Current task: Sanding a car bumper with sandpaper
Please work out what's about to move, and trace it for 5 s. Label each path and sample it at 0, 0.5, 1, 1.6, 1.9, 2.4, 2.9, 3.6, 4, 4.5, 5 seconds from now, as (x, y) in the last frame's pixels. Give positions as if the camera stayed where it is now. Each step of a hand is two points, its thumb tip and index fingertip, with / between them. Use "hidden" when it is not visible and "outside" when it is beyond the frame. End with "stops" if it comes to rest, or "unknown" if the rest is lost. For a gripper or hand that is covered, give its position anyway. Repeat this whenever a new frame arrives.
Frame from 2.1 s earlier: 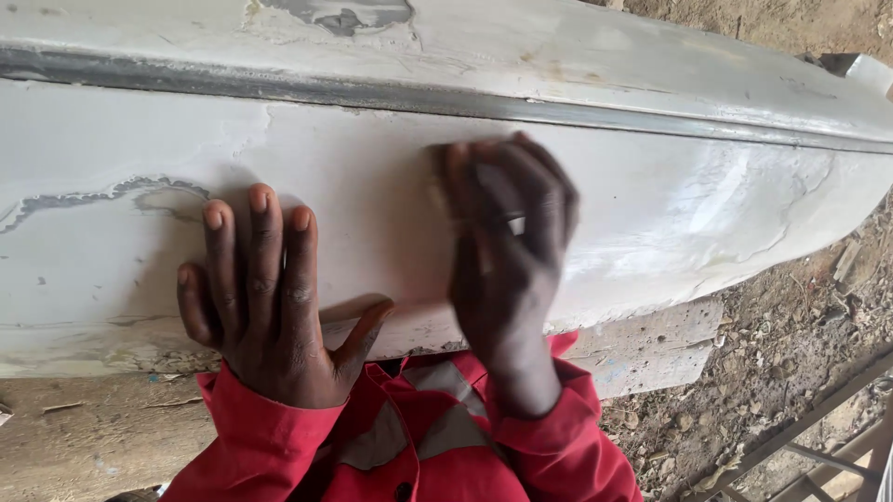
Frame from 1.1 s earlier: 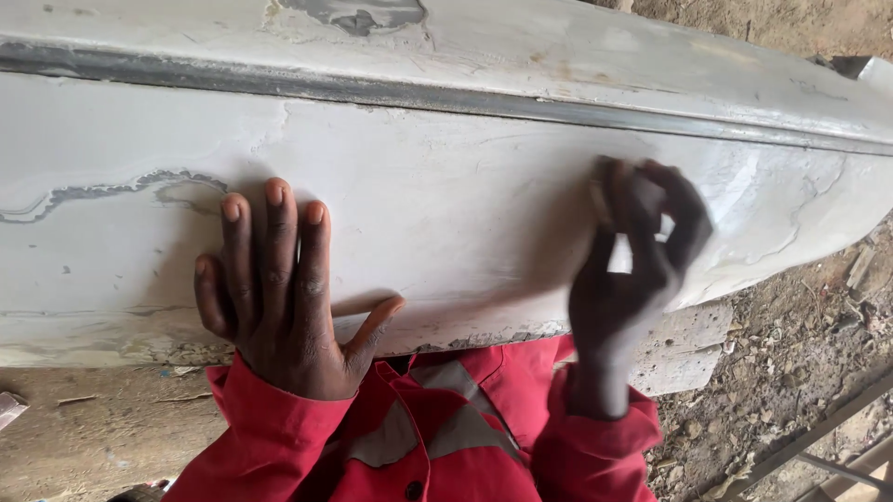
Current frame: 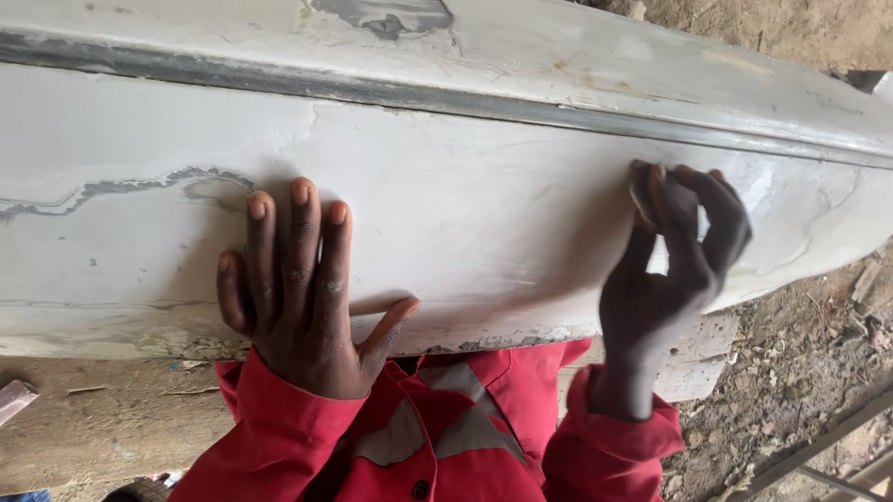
dark sandpaper block: (656, 197) (672, 210) (679, 203) (686, 203) (709, 200) (703, 195) (645, 216) (710, 203) (674, 218) (652, 228) (711, 200)
right hand: (633, 182)/(644, 172) (650, 195)/(666, 188) (679, 203)/(679, 182) (691, 201)/(677, 189) (699, 185)/(703, 176) (709, 193)/(693, 174) (632, 206)/(640, 192) (708, 195)/(697, 180) (681, 211)/(665, 199) (660, 222)/(640, 211) (698, 184)/(701, 177)

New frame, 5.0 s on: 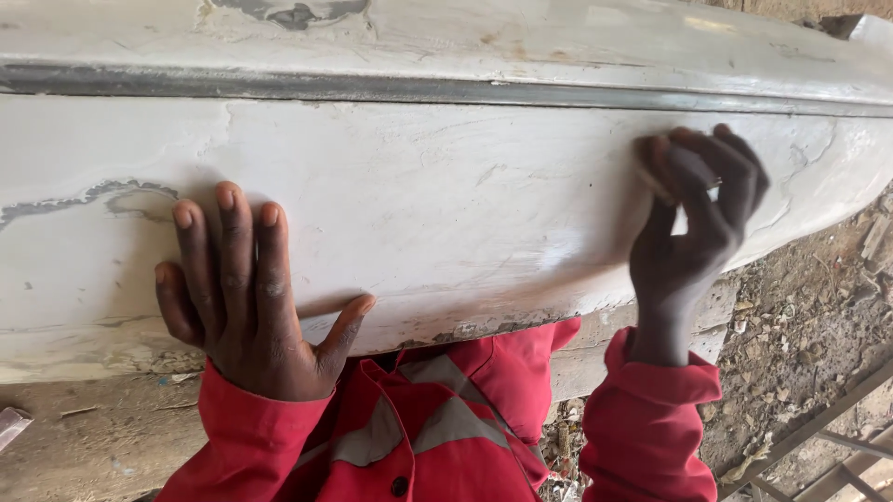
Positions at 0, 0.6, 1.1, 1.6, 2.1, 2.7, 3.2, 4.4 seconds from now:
dark sandpaper block: (666, 169) (632, 171) (572, 188) (557, 189) (594, 160) (657, 148) (639, 153) (463, 181)
right hand: (652, 153)/(652, 146) (647, 174)/(616, 150) (557, 180)/(564, 164) (542, 182)/(552, 162) (585, 153)/(586, 132) (636, 136)/(649, 123) (624, 142)/(627, 130) (463, 186)/(455, 153)

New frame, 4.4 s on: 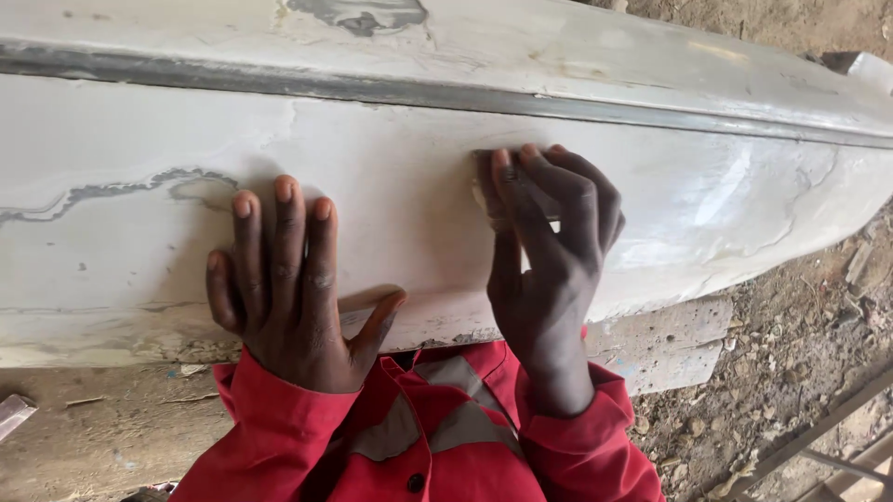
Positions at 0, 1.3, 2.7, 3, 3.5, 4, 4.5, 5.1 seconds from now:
dark sandpaper block: (502, 185) (615, 243) (511, 242) (578, 208) (572, 191) (560, 195) (506, 205) (455, 240)
left hand: (400, 290)/(319, 207) (402, 292)/(316, 208) (405, 290)/(314, 205) (403, 290)/(317, 206) (404, 292)/(314, 205) (405, 296)/(312, 207) (413, 304)/(311, 204) (399, 294)/(312, 209)
right hand: (500, 190)/(499, 158) (599, 238)/(619, 217) (467, 254)/(511, 240) (558, 209)/(577, 199) (549, 198)/(575, 183) (583, 209)/(616, 183) (469, 215)/(513, 179) (421, 265)/(448, 240)

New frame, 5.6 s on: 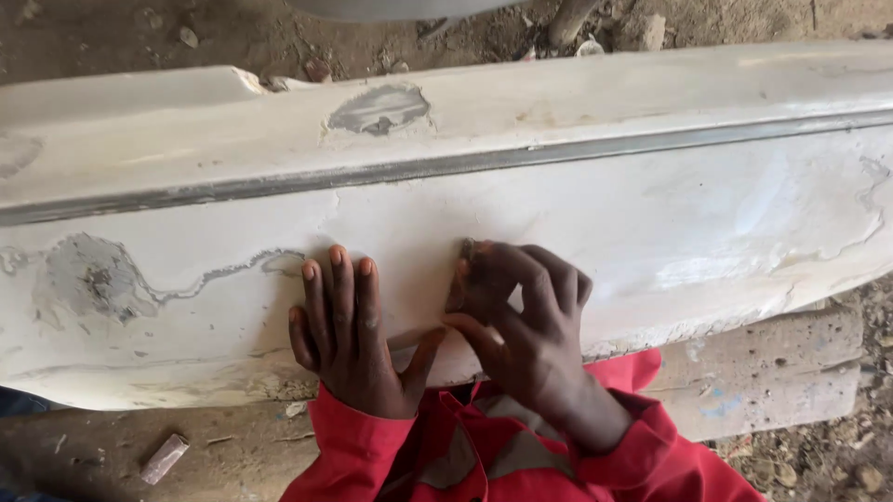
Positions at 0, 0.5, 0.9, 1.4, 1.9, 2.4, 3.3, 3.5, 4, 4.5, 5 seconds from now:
dark sandpaper block: (472, 279) (463, 282) (543, 217) (555, 208) (551, 198) (532, 213) (506, 243) (581, 198) (562, 216) (509, 273) (507, 274)
right hand: (454, 307)/(463, 298) (440, 310)/(457, 292) (505, 230)/(538, 218) (521, 218)/(542, 207) (520, 199)/(532, 191) (506, 216)/(512, 209) (491, 239)/(497, 249) (553, 196)/(568, 182) (537, 218)/(551, 208) (491, 277)/(499, 266) (480, 283)/(498, 260)

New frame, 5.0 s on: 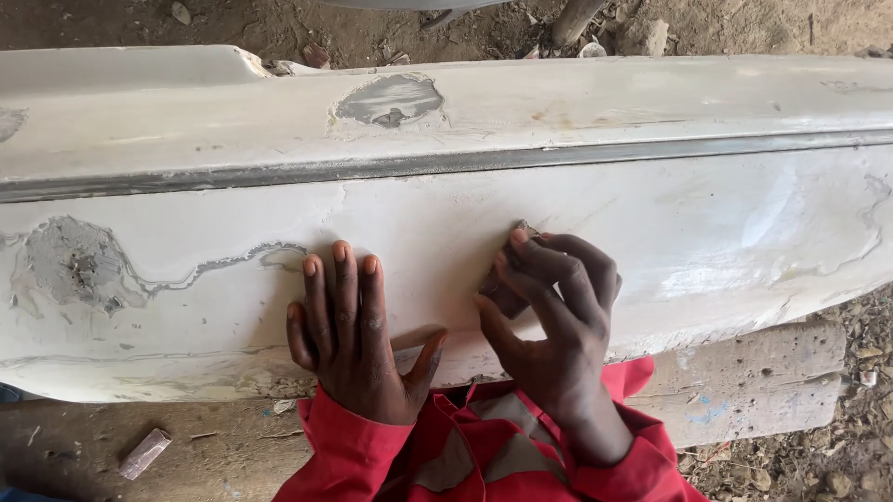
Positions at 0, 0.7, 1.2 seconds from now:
dark sandpaper block: (512, 273) (539, 252) (526, 265)
right hand: (483, 282)/(504, 259) (511, 253)/(534, 233) (503, 263)/(525, 242)

